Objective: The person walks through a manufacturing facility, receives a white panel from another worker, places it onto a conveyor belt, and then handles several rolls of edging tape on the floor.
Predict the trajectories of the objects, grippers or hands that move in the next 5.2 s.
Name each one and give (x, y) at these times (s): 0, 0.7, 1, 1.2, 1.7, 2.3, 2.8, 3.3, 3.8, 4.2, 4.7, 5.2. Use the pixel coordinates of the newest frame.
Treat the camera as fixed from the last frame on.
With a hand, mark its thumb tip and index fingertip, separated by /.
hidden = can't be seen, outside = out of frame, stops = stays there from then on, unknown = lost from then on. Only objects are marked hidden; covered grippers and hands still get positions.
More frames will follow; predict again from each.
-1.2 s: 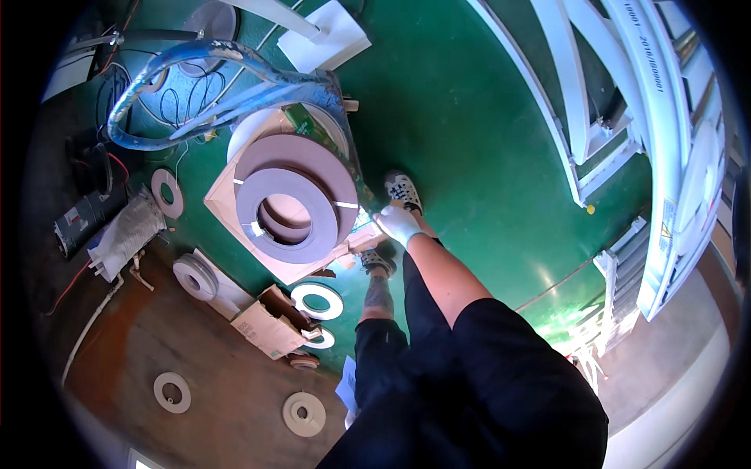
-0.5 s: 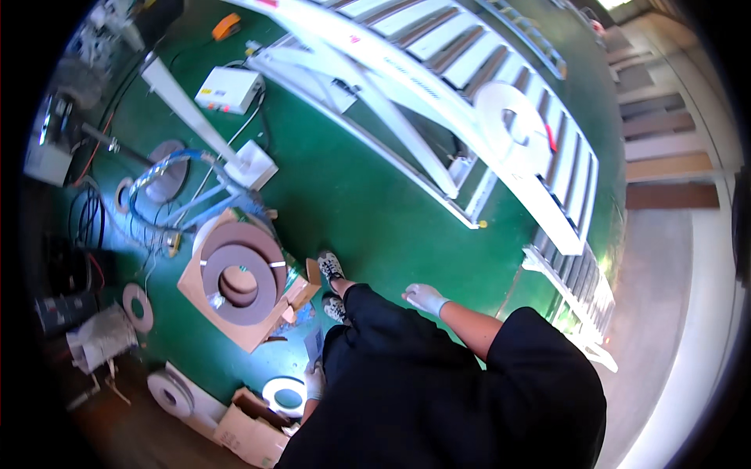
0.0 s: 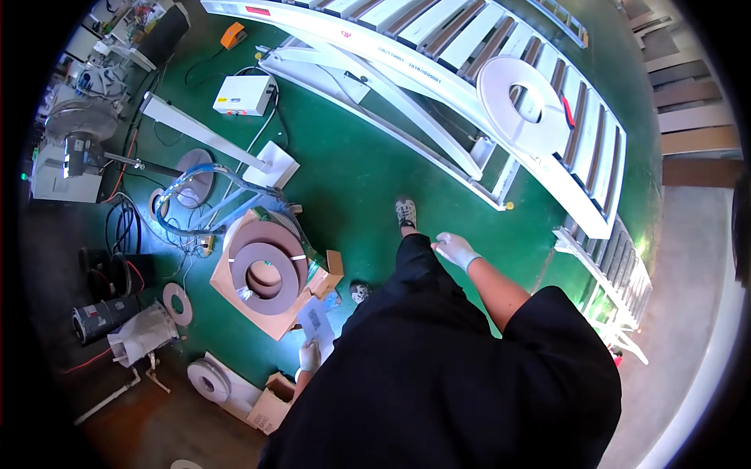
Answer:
white edging tape roll: (523, 106) (523, 106) (523, 106) (523, 106) (523, 106) (523, 106) (523, 106) (523, 106) (523, 106) (522, 104) (519, 94) (309, 168)
white paper sheet with QR code: (316, 325) (373, 208) (349, 229) (336, 225) hidden hidden (328, 173) (405, 136) (491, 93) (398, 165) (387, 284) (387, 293)
red utility knife: (568, 113) (568, 113) (568, 113) (568, 113) (568, 113) (568, 113) (572, 112) (560, 131) (426, 78) (341, 201) (355, 316) (375, 325)
left hand: (315, 340)/(319, 337) (367, 235)/(367, 235) (348, 241)/(350, 244) (328, 222)/(334, 224) (314, 91)/(319, 95) (367, 128)/(370, 132) (357, 156)/(359, 160) (388, 126)/(389, 129) (470, 87)/(467, 89) (382, 181)/(379, 182) (376, 306)/(378, 308) (393, 322)/(392, 323)
right hand: (433, 245)/(440, 238) (556, 3)/outside outside unknown

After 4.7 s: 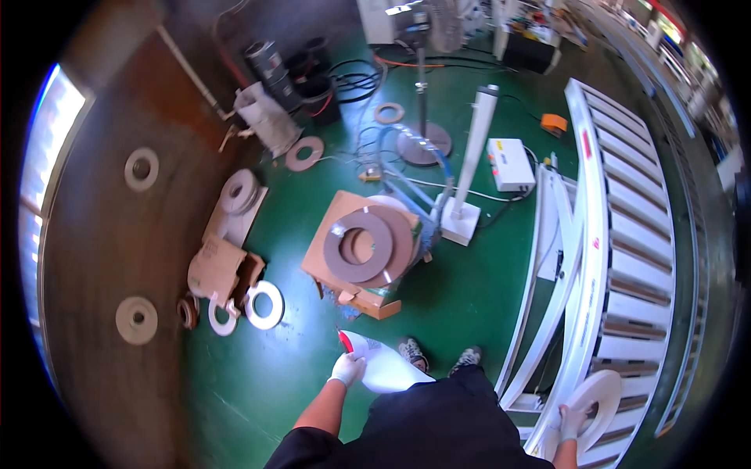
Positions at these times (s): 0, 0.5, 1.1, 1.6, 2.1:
white edging tape roll: (589, 413) (489, 292) (290, 288) (249, 244) (235, 188)
white paper sheet with QR code: (385, 366) (377, 368) (285, 403) (236, 342) (205, 282)
red utility knife: (345, 341) (339, 361) (260, 422) (212, 355) hidden
left hand: (363, 361)/(360, 362) (352, 379)/(349, 378) (272, 414)/(273, 412) (227, 352)/(228, 351) (199, 293)/(200, 292)
right hand: (563, 405)/(595, 401) (561, 308)/(521, 291) (298, 273)/(295, 286) (255, 234)/(253, 243) (232, 189)/(246, 196)

